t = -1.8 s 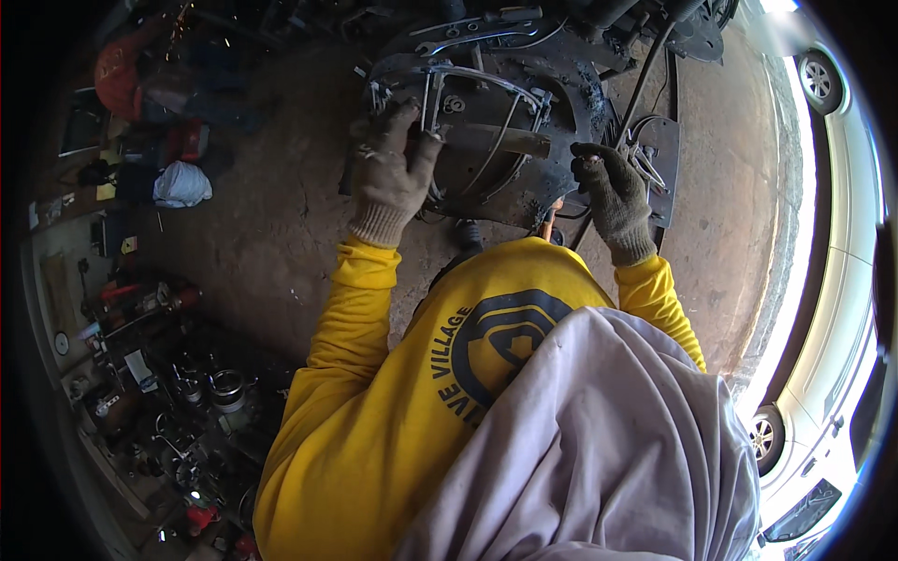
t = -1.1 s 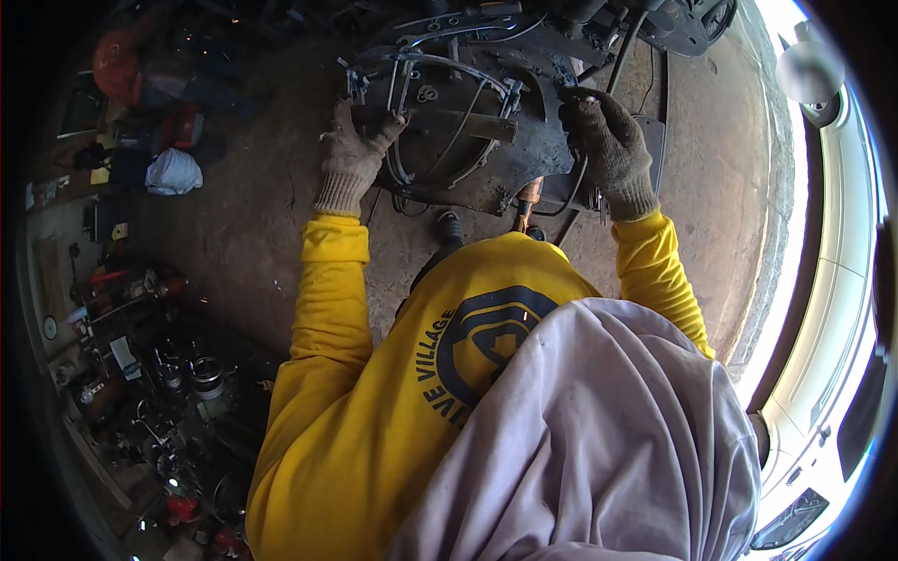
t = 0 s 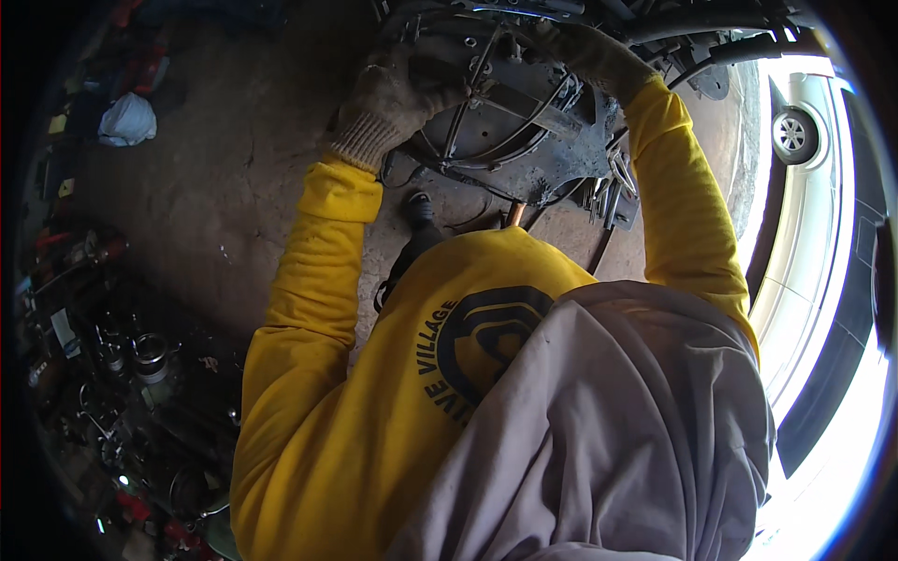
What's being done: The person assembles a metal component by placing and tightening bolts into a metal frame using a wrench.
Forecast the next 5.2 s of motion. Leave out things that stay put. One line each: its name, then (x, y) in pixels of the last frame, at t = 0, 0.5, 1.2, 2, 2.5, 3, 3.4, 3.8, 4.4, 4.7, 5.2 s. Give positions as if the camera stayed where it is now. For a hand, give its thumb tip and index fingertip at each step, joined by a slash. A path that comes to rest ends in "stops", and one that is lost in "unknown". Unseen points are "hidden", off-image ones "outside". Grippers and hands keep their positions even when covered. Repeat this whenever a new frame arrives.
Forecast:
curved metal wire frame with crossbar: (491, 95) (488, 95) (494, 96) (494, 89) (498, 92) (493, 94) (491, 94) (501, 91) (512, 92) stops
grey knit work glove: (600, 59) (599, 60) (601, 59) (603, 55) (613, 57) (612, 58) (615, 55) (612, 196) (544, 188) (596, 158) (600, 191)
left hand: (446, 87)/(419, 55) (482, 100)/(416, 44) (479, 110)/(412, 36) (485, 113)/(412, 48) (490, 118)/(419, 52) (487, 118)/(414, 50) (482, 116)/(415, 45) (497, 117)/(462, 61) (532, 109)/(515, 91) stops
right hand: (532, 31)/(517, 36) (539, 40)/(525, 38) (538, 38)/(523, 37) (543, 35)/(528, 40) (552, 42)/(543, 48) (542, 47)/(529, 46) (546, 32)/(537, 32) (591, 142)/(577, 139) (505, 151)/(493, 135) (568, 120)/(567, 107) (575, 151)/(573, 136)

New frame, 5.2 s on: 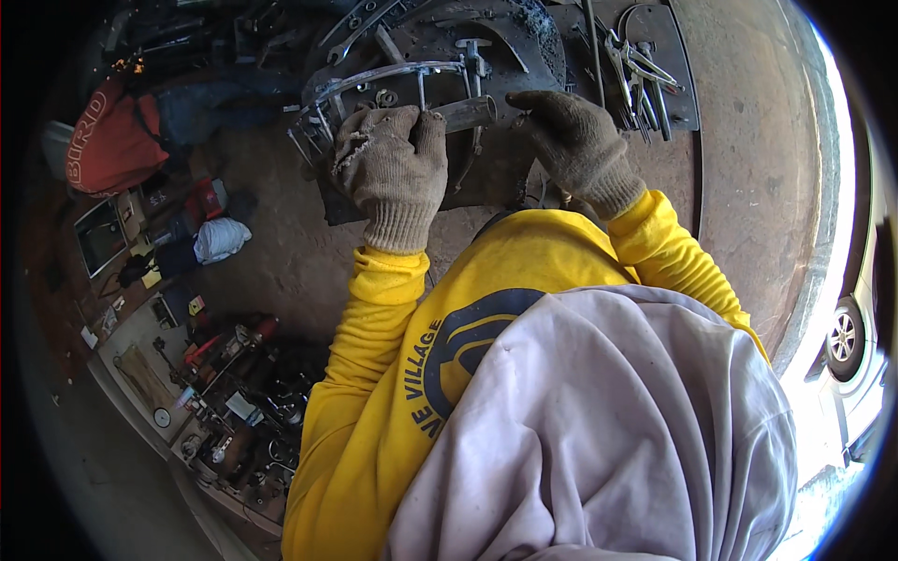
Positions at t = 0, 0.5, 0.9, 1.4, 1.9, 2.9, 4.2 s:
grey knit work glove: (582, 147) (590, 154) (573, 171) (526, 166) (527, 100) (533, 162) (538, 174)
left hand: (437, 115)/(414, 116) (412, 124)/(407, 113) (415, 129)/(413, 113) (431, 119)/(419, 109) (432, 120)/(419, 108) (417, 129)/(413, 111) (358, 159)/(343, 152)
right hand: (521, 124)/(514, 104) (536, 131)/(528, 105) (511, 148)/(506, 125) (461, 151)/(457, 121) (445, 112)/(449, 41) (457, 141)/(462, 122) (463, 151)/(475, 148)

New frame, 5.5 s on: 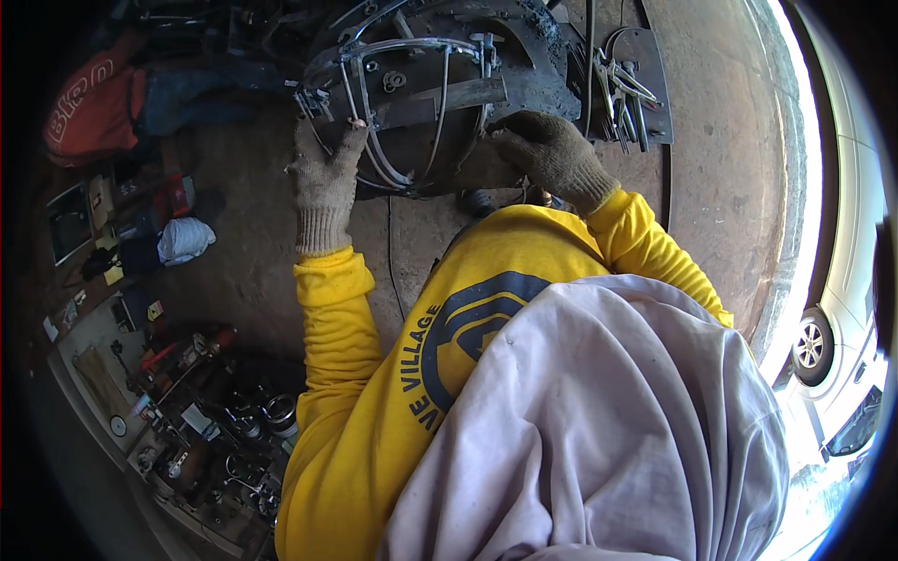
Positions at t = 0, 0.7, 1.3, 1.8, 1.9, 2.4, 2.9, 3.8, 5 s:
curved metal wire frame with crossbar: (407, 109) (396, 108) (397, 111) (426, 109) (426, 108) (419, 109) (419, 113) (415, 116) (408, 115)
grey knit work glove: (557, 158) (552, 104) (576, 155) (583, 157) (582, 157) (539, 175) (538, 175) (543, 169) (565, 132)
left hand: (359, 123)/(320, 109) (353, 126)/(310, 115) (309, 140)/(297, 135) (324, 141)/(321, 127) (324, 137)/(324, 122) (337, 129)/(343, 112) (339, 131)/(345, 115) (345, 132)/(350, 113) (343, 135)/(340, 121)
right hand: (500, 135)/(500, 128) (489, 94)/(486, 68) (521, 141)/(518, 117) (533, 115)/(558, 95) (534, 113)/(562, 93) (495, 135)/(505, 124) (489, 138)/(498, 127) (499, 129)/(506, 117) (510, 86)/(529, 81)

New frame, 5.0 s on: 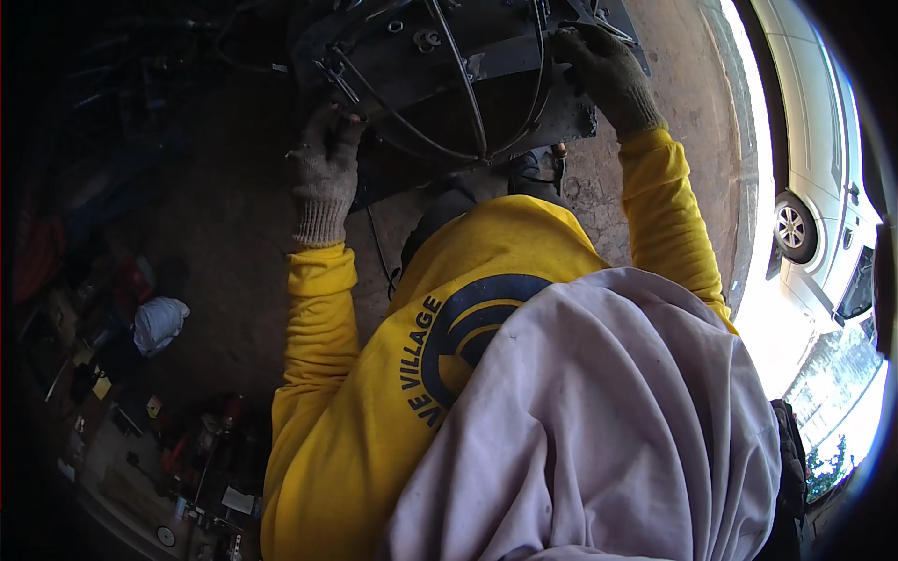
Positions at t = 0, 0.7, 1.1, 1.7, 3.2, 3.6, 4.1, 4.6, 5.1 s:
grey knit work glove: (613, 79) (616, 81) (616, 73) (611, 80) (644, 185) (626, 228) (526, 278) (290, 274) hidden
left hand: (354, 121)/(337, 110) (367, 106)/(349, 106) (367, 113)/(353, 108) (357, 126)/(354, 107) (350, 165)/(309, 162) (634, 221)/(572, 133) (174, 295)/(185, 195) (188, 304)/(194, 285) (293, 169)/(280, 177)
right hand: (559, 38)/(558, 33) (562, 37)/(551, 41) (553, 41)/(537, 43) (550, 43)/(541, 52) (623, 157)/(611, 155) (604, 232)/(524, 210) (577, 396)/(478, 295) (622, 204)/(598, 182) outside

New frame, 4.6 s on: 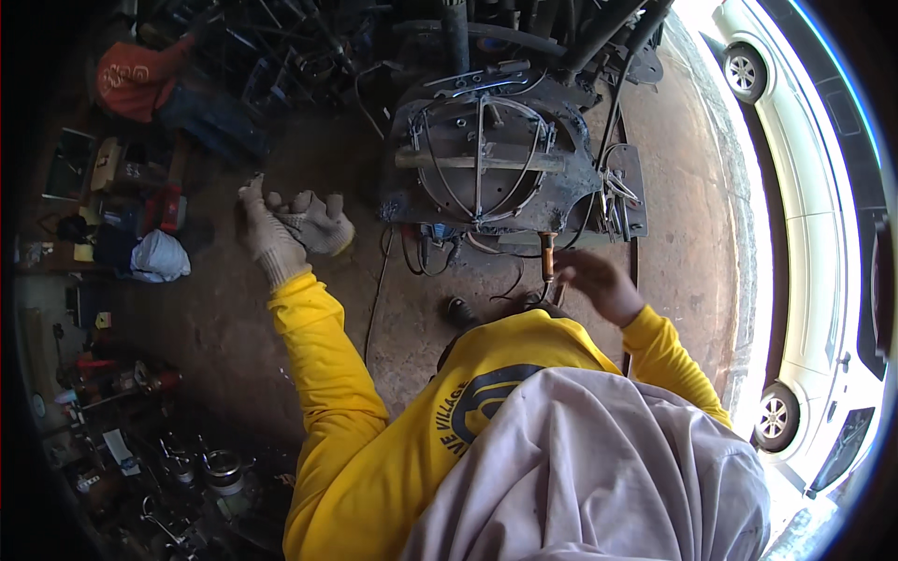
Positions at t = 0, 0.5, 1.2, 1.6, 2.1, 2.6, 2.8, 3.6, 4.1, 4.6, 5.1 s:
left hand: (253, 182)/(261, 182) (352, 187)/(339, 189) (359, 190)/(346, 190) (360, 193)/(347, 191) (361, 191)/(348, 192) (358, 193)/(345, 196) (357, 192)/(346, 196) (358, 196)/(344, 196) (364, 193)/(351, 194) (388, 198)/(386, 187) (391, 168)/(374, 180)
right hand: (564, 276)/(552, 261) (502, 102)/(495, 95) (475, 155)/(443, 143) (472, 153)/(455, 146) (475, 172)/(457, 178) (467, 166)/(456, 174) (467, 173)/(455, 179) (456, 101)/(443, 101) (462, 121)/(444, 123) (484, 93)/(469, 96) (551, 183)/(555, 164)

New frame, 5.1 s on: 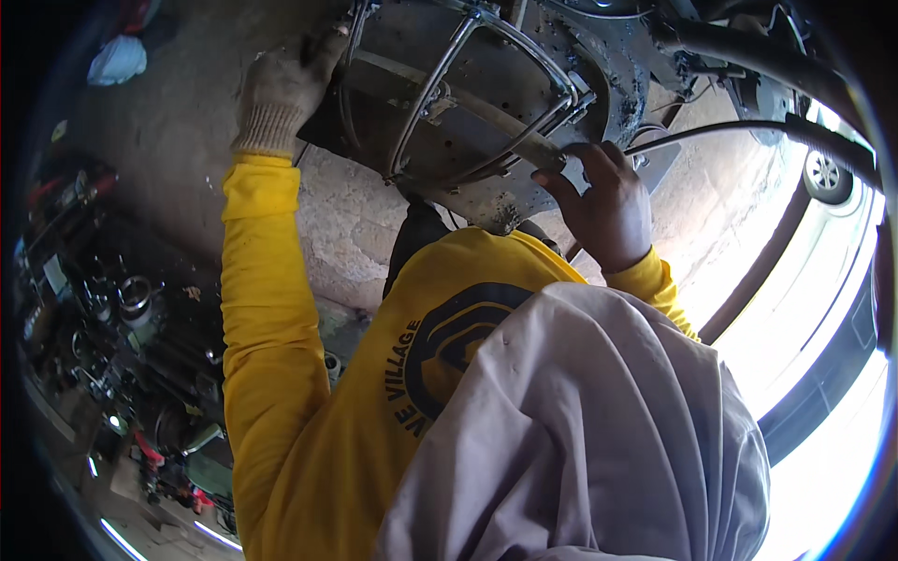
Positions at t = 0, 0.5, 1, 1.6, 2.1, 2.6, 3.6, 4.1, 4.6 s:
curved metal wire frame with crossbar: (442, 98) (456, 101) (439, 105) (436, 104) (439, 99) (432, 95) (467, 99) (470, 104) (437, 93)
left hand: (335, 42)/(315, 46) (343, 53)/(328, 44) (334, 69)/(341, 57) (336, 78)/(331, 63) (345, 72)/(334, 54) (290, 15)/outside (561, 83)/(549, 64) (608, 69)/(615, 54) (512, 205)/(546, 147)
right hand: (537, 179)/(564, 155) (539, 168)/(546, 162) (535, 171)/(545, 163) (530, 176)/(547, 157) (531, 173)/(548, 156) (525, 164)/(538, 154) (513, 156)/(526, 148) (511, 153)/(526, 146) (531, 154)/(538, 134)

